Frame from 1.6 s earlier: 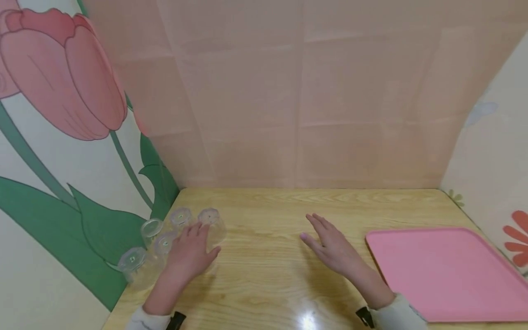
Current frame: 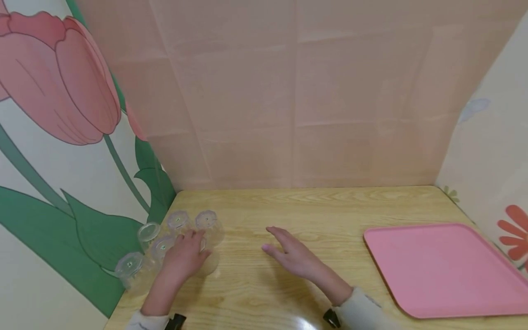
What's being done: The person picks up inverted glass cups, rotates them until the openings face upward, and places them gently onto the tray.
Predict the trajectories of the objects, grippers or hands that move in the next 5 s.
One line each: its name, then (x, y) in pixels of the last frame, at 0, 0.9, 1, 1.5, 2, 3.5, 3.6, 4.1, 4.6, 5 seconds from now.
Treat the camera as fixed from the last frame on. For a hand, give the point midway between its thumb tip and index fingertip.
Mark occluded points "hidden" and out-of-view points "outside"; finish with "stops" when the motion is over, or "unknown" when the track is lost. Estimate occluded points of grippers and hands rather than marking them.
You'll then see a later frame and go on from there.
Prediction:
clear glass cup: (203, 252) (217, 245) (218, 245) (224, 242) (231, 239) (262, 233) (264, 232) (276, 229) (290, 228) (302, 227)
left hand: (216, 242) (222, 231) (223, 229) (225, 225) (230, 226) (228, 217) stops
right hand: (275, 236) (255, 238) (253, 238) (249, 235) (250, 232) (278, 221) (280, 220) (289, 218) (302, 216) (312, 218)

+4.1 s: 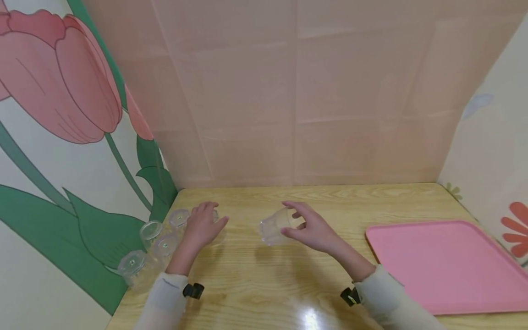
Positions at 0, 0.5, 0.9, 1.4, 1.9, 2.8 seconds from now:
clear glass cup: (278, 227) (292, 226) (304, 225) (318, 227) (336, 228) (372, 228)
right hand: (291, 216) (304, 214) (314, 216) (329, 217) (344, 219) (378, 221)

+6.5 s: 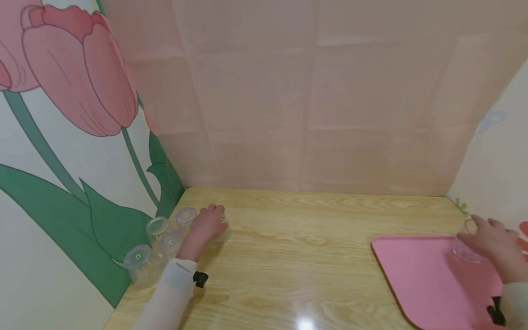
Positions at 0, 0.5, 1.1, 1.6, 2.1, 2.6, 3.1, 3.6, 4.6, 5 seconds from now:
clear glass cup: (217, 225) (217, 225) (218, 226) (220, 228) (226, 229) (236, 226) (247, 225) (261, 228) (278, 232) (286, 234)
left hand: (234, 216) (234, 216) (234, 217) (233, 214) (236, 212) (243, 210) (252, 209) (264, 213) (278, 219) (286, 221)
right hand: (478, 223) (477, 222) (461, 218) (447, 215) (425, 213) (408, 214) (387, 217) (367, 223) (333, 228) (323, 227)

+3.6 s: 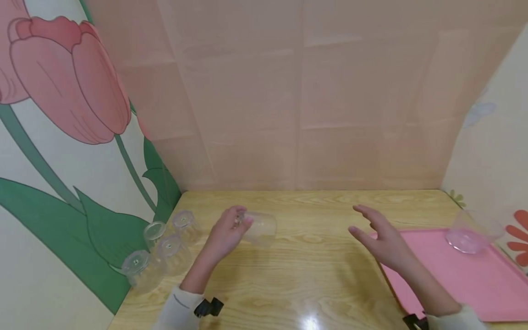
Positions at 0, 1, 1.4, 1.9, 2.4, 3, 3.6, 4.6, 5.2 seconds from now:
clear glass cup: (257, 227) (273, 231) (281, 233) (285, 232) (289, 231) (291, 233) (291, 232) (299, 233) (309, 233)
left hand: (259, 213) (273, 218) (280, 220) (285, 219) (288, 218) (291, 220) (291, 221) (290, 223) (283, 229)
right hand: (361, 218) (328, 224) (318, 223) (311, 224) (309, 223) (309, 225) (308, 226) (317, 225) (327, 224)

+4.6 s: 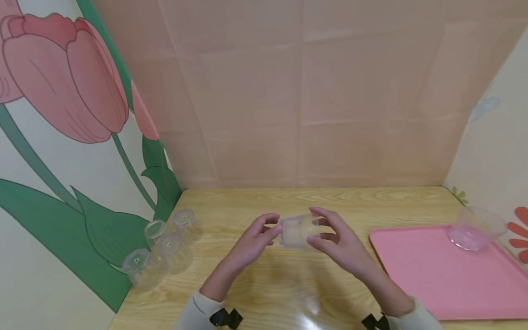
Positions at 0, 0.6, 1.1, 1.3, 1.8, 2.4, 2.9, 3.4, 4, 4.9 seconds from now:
clear glass cup: (299, 232) (309, 232) (321, 232) (325, 233) (340, 235) (358, 236) (372, 239) (387, 244) (410, 249) (442, 255)
left hand: (290, 222) (283, 228) (273, 227) (270, 227) (262, 227) (252, 229) (241, 228) (228, 227) (213, 228) (193, 234)
right hand: (318, 224) (327, 223) (338, 223) (342, 224) (355, 226) (373, 225) (385, 228) (398, 233) (421, 238) (453, 241)

